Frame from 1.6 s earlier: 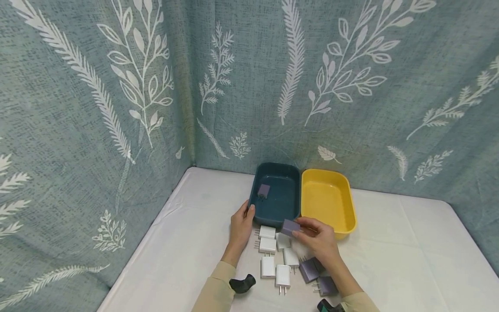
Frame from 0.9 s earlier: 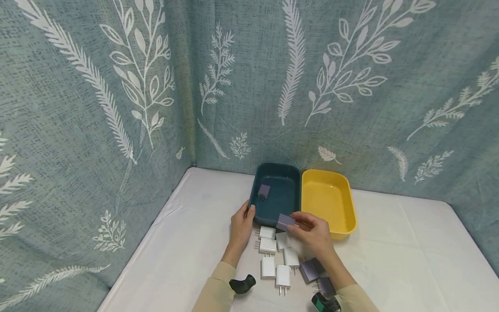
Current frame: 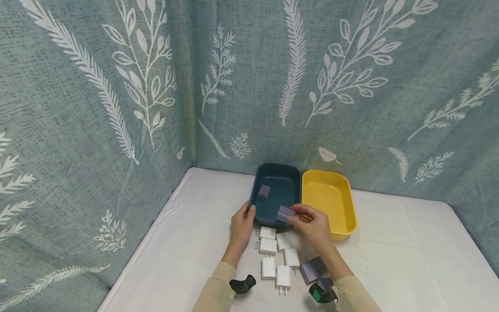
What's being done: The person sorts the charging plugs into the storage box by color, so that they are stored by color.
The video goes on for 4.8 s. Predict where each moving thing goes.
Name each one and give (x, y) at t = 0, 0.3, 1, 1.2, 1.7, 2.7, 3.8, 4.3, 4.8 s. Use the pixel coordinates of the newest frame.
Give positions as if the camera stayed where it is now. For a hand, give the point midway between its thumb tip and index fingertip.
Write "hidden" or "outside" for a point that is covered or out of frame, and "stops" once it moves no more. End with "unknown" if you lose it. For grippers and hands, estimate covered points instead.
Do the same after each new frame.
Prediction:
purple charging plug: (285, 214) (285, 211) (282, 205) (282, 204) (281, 200) (268, 215) stops
right hand: (279, 210) (278, 207) (276, 202) (276, 200) (274, 197) (275, 198) (278, 208) (280, 214) (285, 219)

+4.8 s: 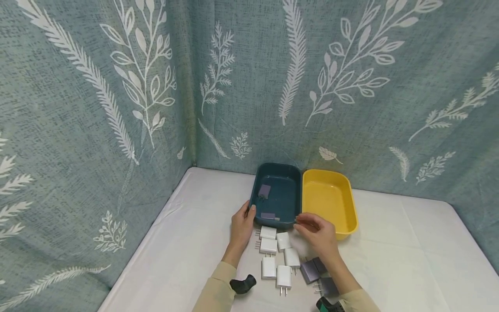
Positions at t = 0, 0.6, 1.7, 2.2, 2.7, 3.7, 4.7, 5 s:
right hand: (285, 220) (290, 226) (298, 237) (302, 242) (305, 245) (310, 251) stops

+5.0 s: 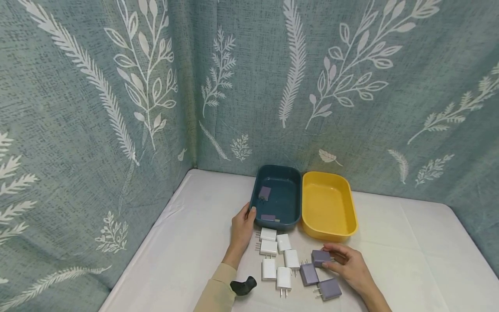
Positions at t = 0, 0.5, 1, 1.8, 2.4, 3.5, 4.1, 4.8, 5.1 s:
purple charging plug: (320, 258) (320, 259) (320, 257) (317, 254) (312, 251) (302, 247) (298, 243) (297, 237) (294, 236)
right hand: (310, 251) (311, 253) (311, 251) (308, 249) (302, 246) (294, 241) (290, 238) (287, 232) (284, 231)

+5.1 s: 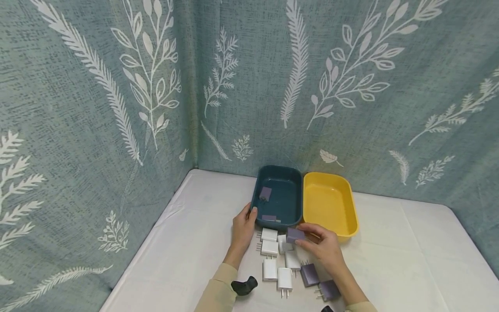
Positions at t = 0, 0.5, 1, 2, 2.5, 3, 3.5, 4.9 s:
purple charging plug: (296, 236) (294, 231) (292, 228) (289, 223) (288, 221) (290, 215) (290, 210) (288, 204)
right hand: (286, 231) (285, 228) (283, 224) (280, 219) (279, 216) (281, 211) (281, 206) (279, 201)

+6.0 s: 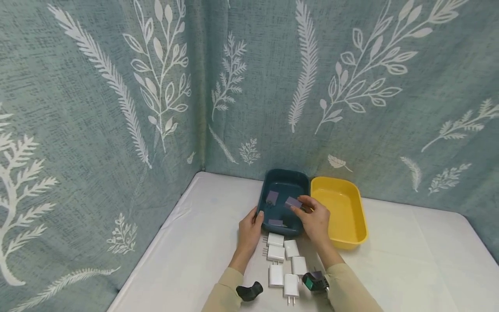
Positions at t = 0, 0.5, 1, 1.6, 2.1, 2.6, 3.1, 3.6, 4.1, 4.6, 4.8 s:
right hand: (284, 201) (283, 199) (285, 197) (286, 198) (288, 199) (291, 201) (292, 204) (295, 206) (296, 211) (299, 214) (300, 216)

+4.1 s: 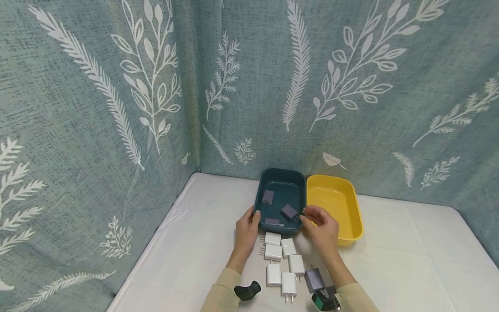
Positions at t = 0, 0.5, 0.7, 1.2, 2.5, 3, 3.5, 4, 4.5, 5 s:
right hand: (292, 210) (294, 212) (295, 214) (296, 217) (301, 231) (303, 237) (302, 241) (305, 247) (303, 255) (303, 260)

